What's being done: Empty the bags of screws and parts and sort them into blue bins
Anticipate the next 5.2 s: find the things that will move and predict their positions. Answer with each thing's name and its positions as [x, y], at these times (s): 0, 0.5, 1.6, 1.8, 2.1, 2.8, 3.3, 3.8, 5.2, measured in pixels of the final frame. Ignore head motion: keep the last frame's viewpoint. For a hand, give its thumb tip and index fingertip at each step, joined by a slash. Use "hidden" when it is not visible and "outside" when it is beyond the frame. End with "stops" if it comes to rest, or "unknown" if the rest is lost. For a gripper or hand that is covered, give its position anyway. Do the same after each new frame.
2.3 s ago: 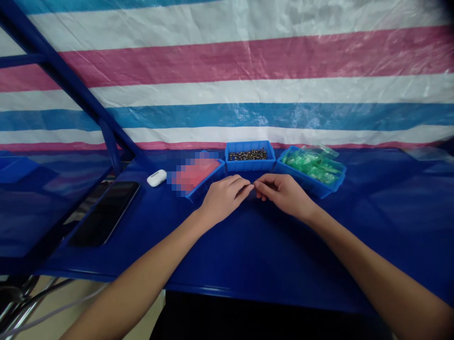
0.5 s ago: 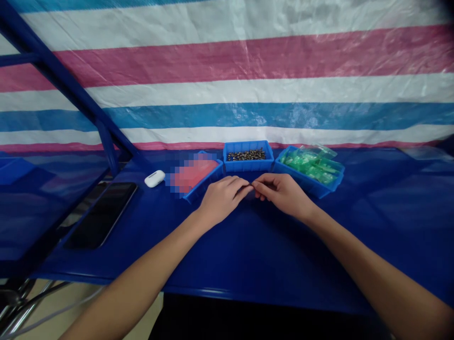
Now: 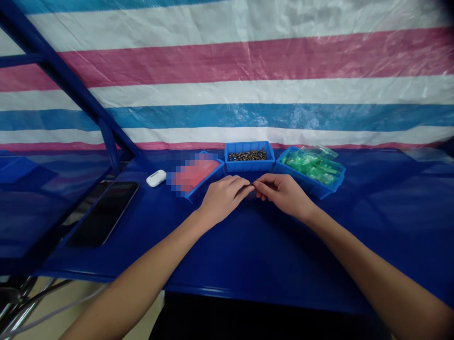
small dark metal screw: [253, 185] [254, 185] [252, 186] [250, 187] [252, 185] [258, 177] [256, 190] [261, 198] [256, 189]
left hand: [251, 189]/[250, 187] [252, 190]/[250, 186] [250, 191]/[251, 185] [251, 190]/[249, 188] [252, 189]/[248, 187] [251, 182]/[249, 178] [255, 197]/[250, 191] [258, 204]/[255, 191] [253, 202]/[249, 188]
right hand: [255, 185]/[256, 194] [255, 184]/[255, 193] [255, 185]/[254, 193] [255, 184]/[254, 193] [255, 184]/[255, 193] [268, 175]/[264, 183] [263, 193]/[260, 195] [269, 200]/[264, 202] [267, 194]/[261, 193]

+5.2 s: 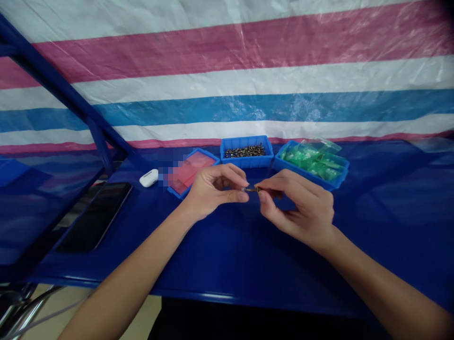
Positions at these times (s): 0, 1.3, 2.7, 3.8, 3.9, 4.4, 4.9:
small dark metal screw: [251, 189] [248, 183] [250, 180] [247, 180] [248, 181] stops
left hand: [249, 203]/[244, 187] [251, 193]/[246, 184] [250, 181]/[246, 183] [249, 177]/[248, 191] [250, 179]/[249, 191] [248, 188]/[250, 191] [247, 188]/[250, 183]
right hand: [263, 194]/[256, 194] [253, 184]/[251, 192] [255, 179]/[252, 187] [253, 183]/[246, 183] [252, 183]/[247, 185] [251, 185]/[249, 190] [250, 185]/[252, 196]

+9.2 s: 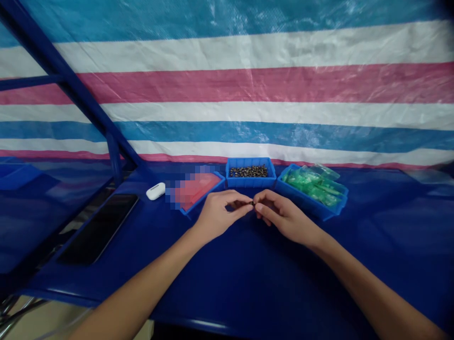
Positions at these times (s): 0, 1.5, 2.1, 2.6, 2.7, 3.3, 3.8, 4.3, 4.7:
left hand: [252, 206]/[254, 204] [255, 212]/[255, 207] [255, 210]/[254, 207] [254, 208]/[254, 204] [254, 209]/[254, 204] [258, 215]/[255, 209] [250, 208]/[248, 210] [229, 187]/[230, 176] [198, 203]/[178, 177]
right hand: [258, 205]/[256, 209] [257, 206]/[258, 220] [256, 204]/[259, 220] [256, 203]/[257, 216] [256, 204]/[256, 215] [254, 207]/[260, 222] [263, 178]/[265, 167] [320, 175]/[325, 164] [317, 212]/[346, 181]

